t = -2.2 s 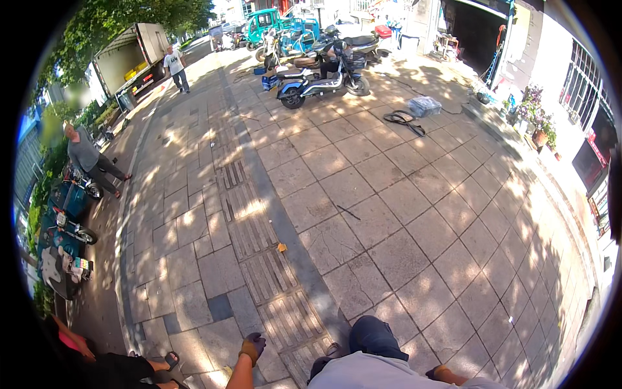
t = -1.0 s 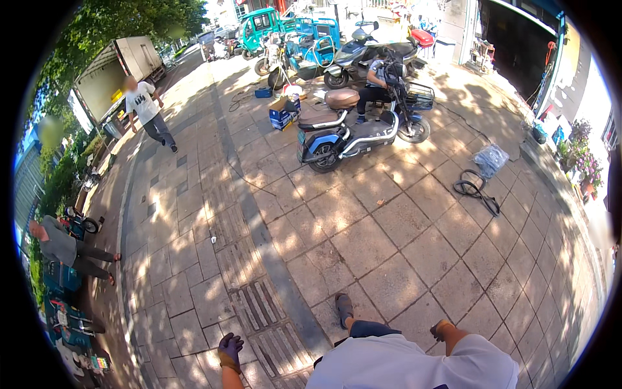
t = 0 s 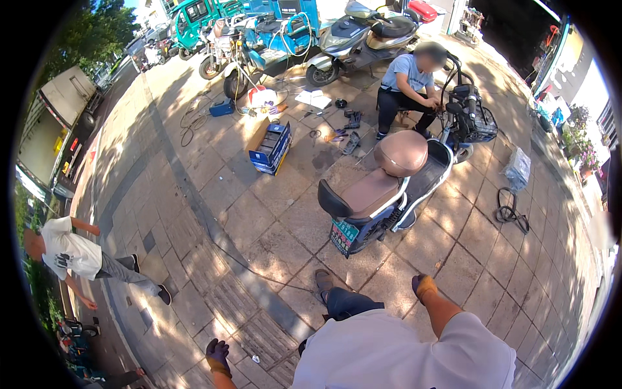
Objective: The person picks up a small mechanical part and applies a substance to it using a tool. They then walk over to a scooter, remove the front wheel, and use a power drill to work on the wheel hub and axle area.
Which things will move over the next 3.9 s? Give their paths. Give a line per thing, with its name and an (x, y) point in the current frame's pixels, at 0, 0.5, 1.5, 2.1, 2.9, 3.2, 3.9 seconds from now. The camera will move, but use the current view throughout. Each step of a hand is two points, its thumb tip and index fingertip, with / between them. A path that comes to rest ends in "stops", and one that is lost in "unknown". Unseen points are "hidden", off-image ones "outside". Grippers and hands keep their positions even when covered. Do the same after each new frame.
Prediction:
black drum brake plate with metal lever: (341, 103) (341, 103) (341, 103) (345, 106) (345, 92) (347, 73) (299, 99)
left hand: (220, 343)/(216, 338) (235, 278)/(238, 277) (289, 95)/(288, 98) (338, 105)/(336, 104) (336, 91)/(336, 91) (335, 73)/(339, 71) (304, 78)/(322, 87)
right hand: (416, 277)/(419, 278) (364, 168)/(361, 172) (352, 123)/(353, 127) (324, 111)/(325, 117) (328, 90)/(334, 97) (334, 70)/(341, 79) (299, 81)/(307, 95)

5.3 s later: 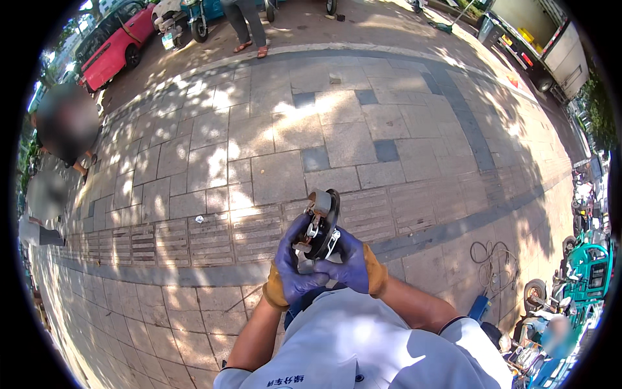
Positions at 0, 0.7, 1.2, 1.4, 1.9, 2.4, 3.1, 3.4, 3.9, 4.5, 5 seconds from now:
black drum brake plate with metal lever: (322, 222) (354, 35) (330, 19) (319, 23) (313, 22) outside (304, 2) (304, 1) outside stops
oil squeeze bottle with metal nozzle: hidden (329, 18) (329, 18) (329, 18) (329, 18) (329, 18) (327, 17) (327, 20) outside stops
left hand: (328, 278)/(302, 216) (357, 42)/(352, 43) (326, 19)/(330, 25) (320, 22)/(323, 26) (310, 16)/(314, 19) outside (310, 1)/(304, 0) (310, 4)/(304, 1) (313, 3)/(308, 3) stops
right hand: (315, 264)/(312, 229) (360, 35)/(352, 44) (428, 113)/(429, 123) (425, 96)/(427, 103) outside (358, 2)/(362, 6) (327, 20)/(329, 17) (329, 20)/(330, 19) outside stops

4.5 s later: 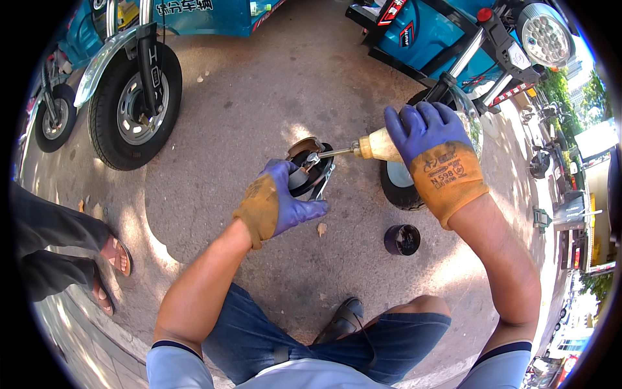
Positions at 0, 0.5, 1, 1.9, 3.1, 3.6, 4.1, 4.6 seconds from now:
oil squeeze bottle with metal nozzle: (387, 145) (388, 145) (388, 148) (387, 149) (403, 161) (405, 159) (404, 160) (405, 164)
left hand: (326, 208)/(299, 176) (328, 205)/(301, 179) (327, 202)/(305, 186) (325, 198)/(307, 185) (329, 192)/(322, 186) (329, 193)/(323, 184) (330, 197)/(312, 183) (333, 207)/(305, 175)
right hand: (409, 141)/(397, 108) (413, 144)/(399, 107) (413, 149)/(399, 109) (413, 149)/(398, 112) (425, 164)/(416, 129) (429, 161)/(418, 127) (427, 167)/(417, 130) (427, 169)/(418, 131)

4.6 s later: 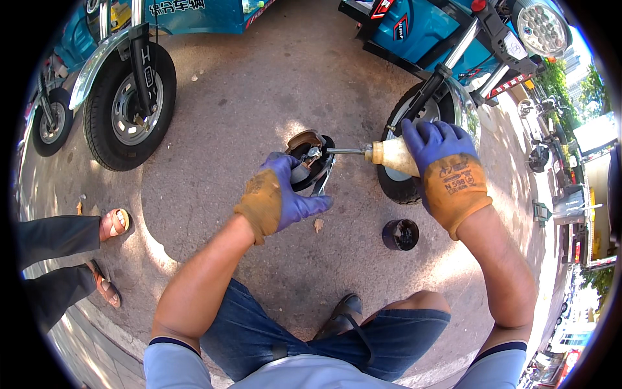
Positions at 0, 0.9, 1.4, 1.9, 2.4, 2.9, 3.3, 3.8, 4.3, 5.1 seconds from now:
black drum brake plate with metal lever: (311, 160) (311, 161) (305, 159) (292, 175) (293, 307) hidden hidden hidden hidden hidden
oil squeeze bottle with metal nozzle: (398, 156) (394, 160) (364, 196) (354, 241) (351, 239) (351, 239) hidden hidden hidden hidden
left hand: (327, 202)/(297, 169) (323, 206)/(303, 169) (320, 197)/(291, 165) (306, 208)/(284, 191) (344, 351)/(293, 324) unknown
right hand: (422, 160)/(412, 122) (417, 175)/(405, 130) (353, 200)/(368, 181) (343, 245)/(364, 237) (351, 344)/(327, 358) unknown

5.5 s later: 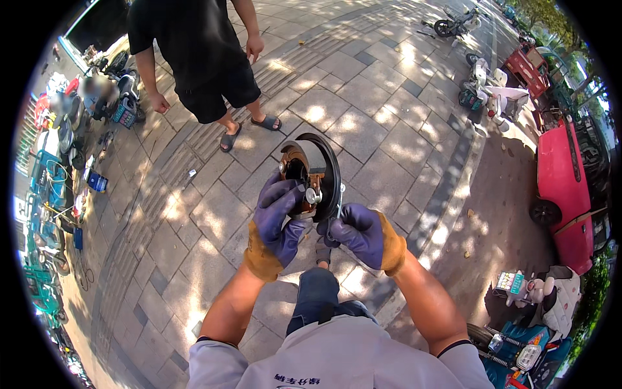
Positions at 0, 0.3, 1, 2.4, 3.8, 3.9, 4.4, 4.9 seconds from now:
black drum brake plate with metal lever: (312, 178) (345, 110) (363, 66) (365, 68) (374, 37) (374, 26) (385, 7) outside
left hand: (309, 213)/(303, 188) (344, 136)/(339, 114) (365, 81)/(358, 69) (364, 83)/(359, 75) (376, 37)/(374, 38) (374, 24)/(373, 26) (385, 7)/(384, 7) outside
right hand: (332, 227)/(328, 227) (359, 151)/(353, 153) (382, 97)/(377, 105) (376, 79)/(375, 94) (476, 124)/(475, 126) (469, 98)/(469, 101) (459, 42)/(459, 45) (447, 35)/(447, 36)

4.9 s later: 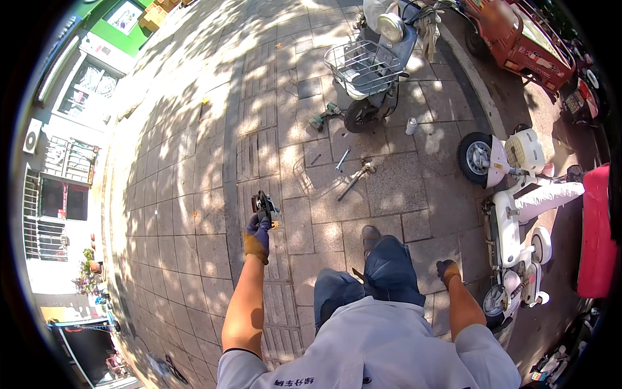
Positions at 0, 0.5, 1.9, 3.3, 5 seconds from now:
black drum brake plate with metal lever: (263, 206) (336, 127) (381, 179) hidden (382, 181)
left hand: (269, 217)/(268, 212) (330, 150)/(332, 145) (373, 105)/(379, 104) (359, 87)/(368, 89) (367, 111)/(368, 104)
right hand: (440, 263)/(439, 267) (347, 149)/(340, 155) (386, 175)/(384, 181) (409, 105)/(404, 108) (393, 126)/(390, 128)

